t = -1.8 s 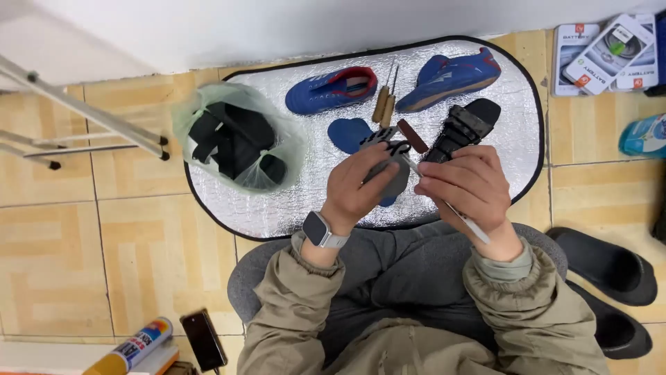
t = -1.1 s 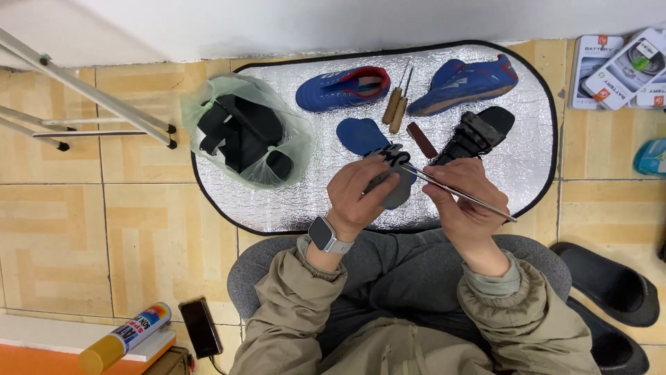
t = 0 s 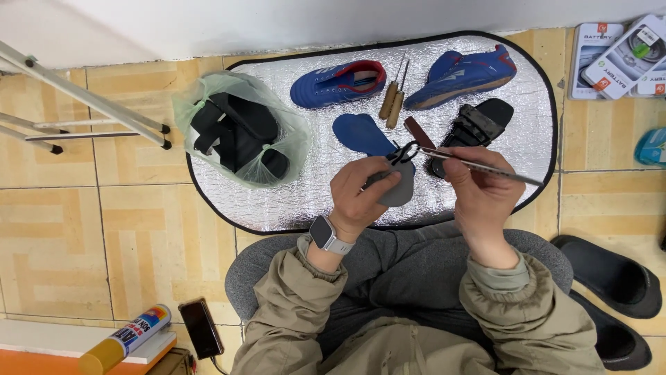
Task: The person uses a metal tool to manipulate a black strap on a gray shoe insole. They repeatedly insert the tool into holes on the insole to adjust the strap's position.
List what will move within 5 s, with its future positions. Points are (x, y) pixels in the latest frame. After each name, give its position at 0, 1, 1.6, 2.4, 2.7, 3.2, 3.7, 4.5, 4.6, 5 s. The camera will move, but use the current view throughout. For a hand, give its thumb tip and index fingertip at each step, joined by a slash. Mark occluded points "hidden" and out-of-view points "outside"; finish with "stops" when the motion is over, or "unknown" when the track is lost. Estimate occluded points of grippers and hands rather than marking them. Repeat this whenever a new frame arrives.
gray perforated insole with black lacing: (395, 182) (395, 178) (378, 175) (380, 184) (386, 185) (389, 181) (387, 178) (386, 181) (385, 181) (379, 194)
metal tweezers: (481, 167) (507, 151) (457, 176) (454, 176) (451, 170) (448, 160) (446, 161) (454, 167) (468, 167) (459, 190)
left hand: (395, 170)/(400, 173) (384, 182)/(394, 167) (382, 160)/(374, 147) (382, 167)/(379, 158) (384, 165)/(394, 157) (387, 171)/(397, 163) (388, 170)/(395, 154) (385, 169)/(391, 170) stops
right hand: (446, 160)/(456, 153) (475, 146)/(486, 138) (421, 173)/(428, 166) (419, 181)/(424, 177) (427, 176)/(431, 169) (437, 163)/(438, 157) (428, 163)/(433, 156) (426, 180)/(431, 173) (434, 176)/(439, 167) (421, 196)/(429, 186)

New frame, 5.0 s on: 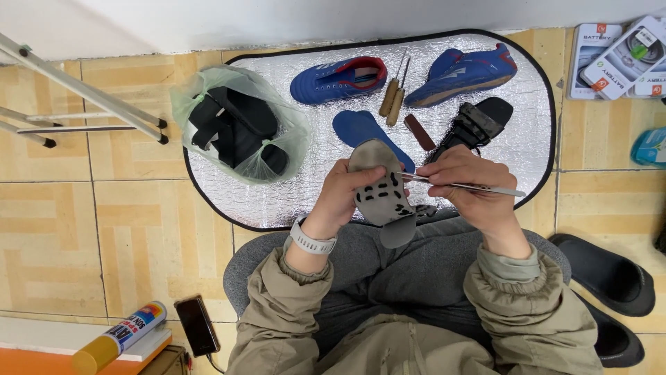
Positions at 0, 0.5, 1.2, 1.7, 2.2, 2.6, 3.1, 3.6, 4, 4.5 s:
gray perforated insole with black lacing: (381, 190) (382, 187) (385, 192) (384, 190) (384, 186) (383, 190) (381, 182) (383, 170) (393, 187) (392, 184)
metal tweezers: (463, 185) (450, 202) (457, 199) (469, 193) (453, 207) (458, 192) (456, 215) (485, 158) (494, 175) (471, 202)
left hand: (388, 163)/(392, 166) (389, 162)/(395, 163) (394, 169)/(399, 169) (386, 169)/(389, 169) (389, 166)/(394, 165) (385, 170)/(387, 170) (388, 161)/(389, 162) (377, 160)/(378, 152) (406, 203)/(405, 197) (409, 197)/(411, 199)
right hand: (424, 191)/(432, 182) (414, 203)/(419, 207) (422, 197)/(425, 202) (430, 198)/(436, 192) (416, 204)/(419, 210) (422, 194)/(427, 192) (420, 213)/(421, 219) (454, 172)/(457, 165) (476, 194)/(474, 185) (430, 201)/(441, 195)

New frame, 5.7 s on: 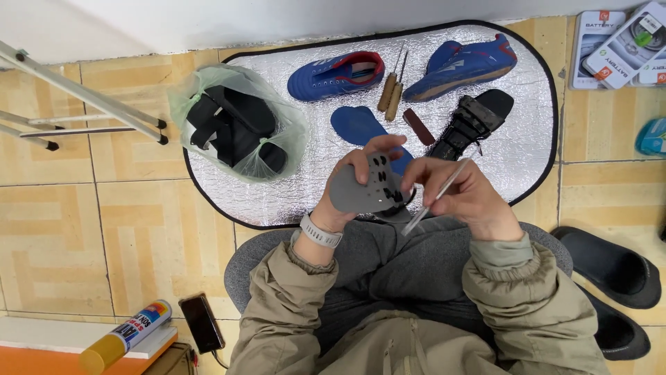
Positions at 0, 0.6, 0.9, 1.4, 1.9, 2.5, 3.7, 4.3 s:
gray perforated insole with black lacing: (373, 186) (391, 167) (416, 129) (393, 154) (391, 158) (388, 158) (398, 171) (386, 154)
metal tweezers: (437, 196) (430, 149) (451, 138) (431, 159) (470, 147) (440, 150) (440, 147) (431, 169)
left hand: (368, 176)/(366, 179) (349, 143)/(366, 147) (374, 158)/(324, 128) (375, 168)/(376, 143) (375, 170)/(374, 145) (373, 173)/(378, 149) (381, 178)/(385, 159) (372, 171)/(380, 149)
right hand: (434, 211)/(427, 204) (420, 168)/(418, 164) (443, 143)/(438, 142) (420, 164)/(414, 164) (440, 157)/(439, 147) (410, 162)/(412, 152) (416, 162)/(417, 158) (397, 167)/(400, 161)

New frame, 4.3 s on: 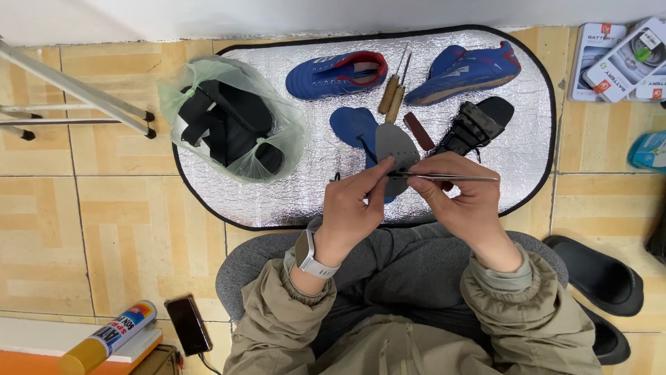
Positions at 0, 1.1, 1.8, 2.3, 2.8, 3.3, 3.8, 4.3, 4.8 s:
gray perforated insole with black lacing: (395, 159) (400, 162) (400, 156) (401, 162) (400, 158) (402, 158) (401, 162) (402, 157) (374, 135)
metal tweezers: (443, 177) (419, 213) (425, 198) (447, 178) (431, 192) (433, 188) (436, 187) (446, 187) (444, 196)
left hand: (380, 176)/(391, 155) (373, 171)/(370, 145) (377, 174)/(373, 146) (377, 168)/(374, 143) (373, 169)/(370, 143) (376, 171)/(373, 145) (374, 168)/(371, 144) (374, 170)/(372, 143) (366, 169)/(375, 142)
right hand: (408, 174)/(411, 167) (392, 192)/(396, 193) (395, 185)/(404, 178) (416, 173)/(426, 164) (397, 182)/(406, 173) (404, 179)/(408, 174) (404, 181)/(415, 174) (409, 184)/(415, 179) (415, 190)/(422, 186)

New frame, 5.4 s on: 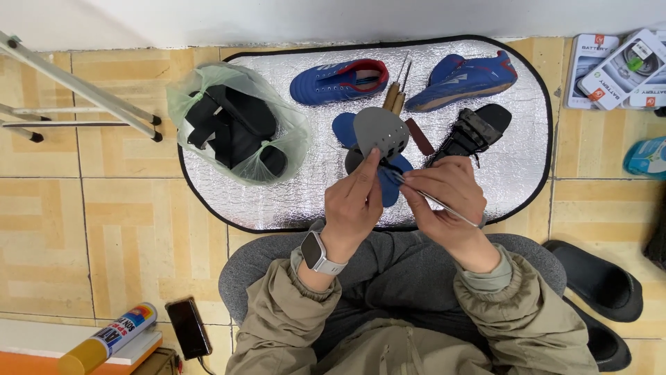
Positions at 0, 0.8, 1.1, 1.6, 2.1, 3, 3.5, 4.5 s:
gray perforated insole with black lacing: (380, 138) (390, 144) (396, 147) (393, 153) (397, 155) (393, 174) (389, 176) (409, 166)
metal tweezers: (436, 200) (439, 195) (452, 173) (477, 184) (451, 156) (474, 159) (460, 164) (440, 159)
left hand: (370, 171)/(379, 147) (376, 174)/(383, 150) (376, 172)/(381, 148) (369, 169)/(369, 145) (374, 171)/(365, 143) (377, 171)/(378, 157) (383, 171)/(375, 154) (391, 175)/(401, 160)
right hand: (397, 184)/(403, 182) (401, 180)/(408, 174) (421, 178)/(424, 175) (458, 201)/(457, 191) (435, 160)/(433, 155) (448, 161)/(451, 154) (430, 171)/(435, 160) (428, 161)/(428, 161)

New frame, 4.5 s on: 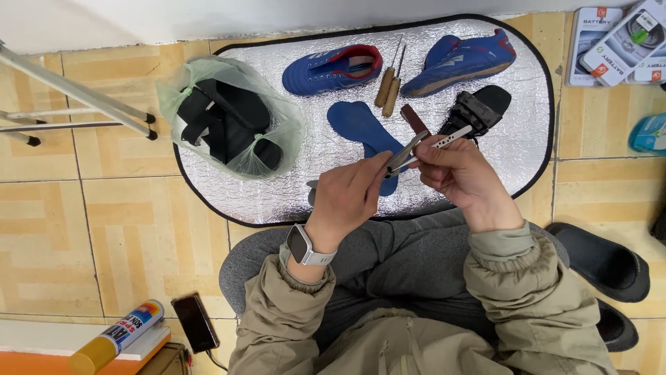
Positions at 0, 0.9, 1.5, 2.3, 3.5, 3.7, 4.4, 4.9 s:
gray perforated insole with black lacing: (401, 156) (365, 162) (367, 165) (379, 172) (380, 172) (383, 172) (389, 180) (389, 155)
metal tweezers: (433, 148) (427, 160) (429, 161) (446, 159) (433, 167) (443, 159) (441, 158) (464, 144)
left hand: (382, 166)/(391, 151) (353, 163)/(350, 149) (356, 163)/(354, 152) (370, 166)/(367, 158) (372, 161)/(372, 154) (373, 167)/(376, 156) (377, 171)/(381, 170) (371, 171)/(384, 148)
right hand: (420, 150)/(420, 150) (408, 157)/(408, 153) (411, 160)/(410, 154) (425, 165)/(423, 159) (416, 173)/(418, 169) (424, 163)/(423, 161) (414, 176)/(415, 172) (453, 143)/(447, 147)

